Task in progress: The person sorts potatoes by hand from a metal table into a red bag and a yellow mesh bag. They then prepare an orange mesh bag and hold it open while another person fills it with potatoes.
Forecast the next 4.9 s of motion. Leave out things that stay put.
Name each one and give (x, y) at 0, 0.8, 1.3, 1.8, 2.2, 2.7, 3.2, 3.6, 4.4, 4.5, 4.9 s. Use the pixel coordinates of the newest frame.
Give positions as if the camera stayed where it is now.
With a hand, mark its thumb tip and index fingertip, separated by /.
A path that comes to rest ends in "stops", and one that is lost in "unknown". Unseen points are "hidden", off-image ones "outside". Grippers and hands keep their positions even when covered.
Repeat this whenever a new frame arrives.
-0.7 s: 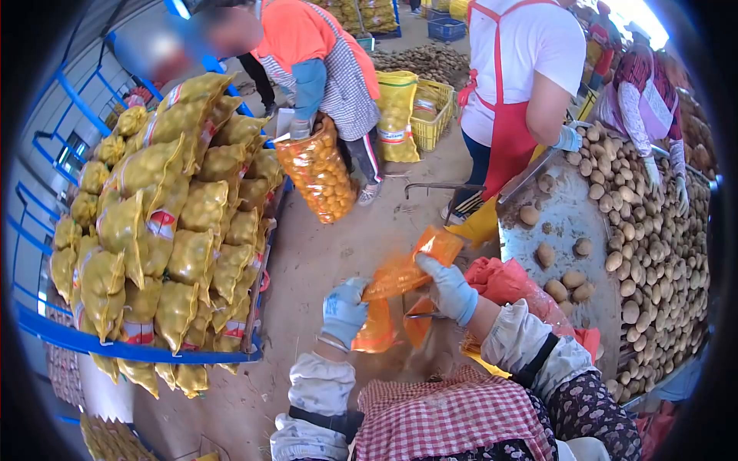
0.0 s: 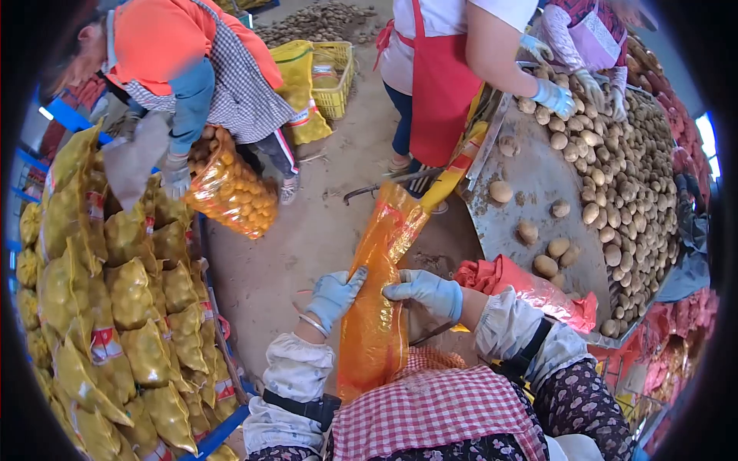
orange mesh bag: (376, 294) (397, 252) (383, 265) (394, 255) (415, 240) (418, 224) (421, 226) (399, 214) (390, 212) (388, 219) (383, 227)
left hand: (364, 270)/(352, 290) (388, 263)/(391, 261) (375, 251)/(369, 251) (346, 237)/(347, 232) (364, 202)/(364, 209) (369, 196)/(373, 194) (372, 223)/(379, 220) (357, 222)/(364, 218) (359, 232)/(360, 222) (359, 232)/(360, 222) (351, 232)/(351, 215)
right hand: (385, 288)/(377, 286) (399, 253)/(397, 259) (397, 263)/(404, 240) (460, 224)/(454, 225) (471, 194)/(470, 202) (475, 181)/(471, 188) (472, 186)/(467, 192) (444, 164)/(444, 169) (429, 155)/(433, 160) (425, 176)/(430, 182) (402, 226)/(415, 220)

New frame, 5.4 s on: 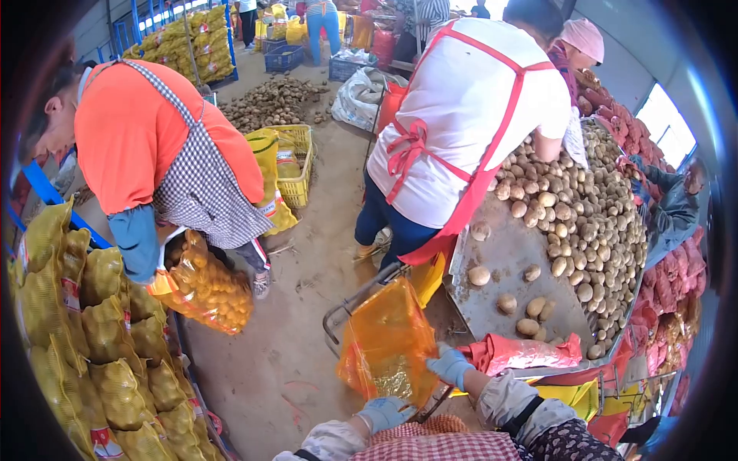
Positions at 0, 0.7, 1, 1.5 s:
orange mesh bag: (389, 343) (395, 343) (395, 356) (402, 359)
left hand: (411, 410)/(408, 402) (426, 405)/(427, 384) (402, 429)/(407, 403) (408, 428)/(401, 415)
right hand: (426, 360)/(431, 350) (441, 377)/(441, 359) (443, 383)/(444, 365) (449, 382)/(446, 386)

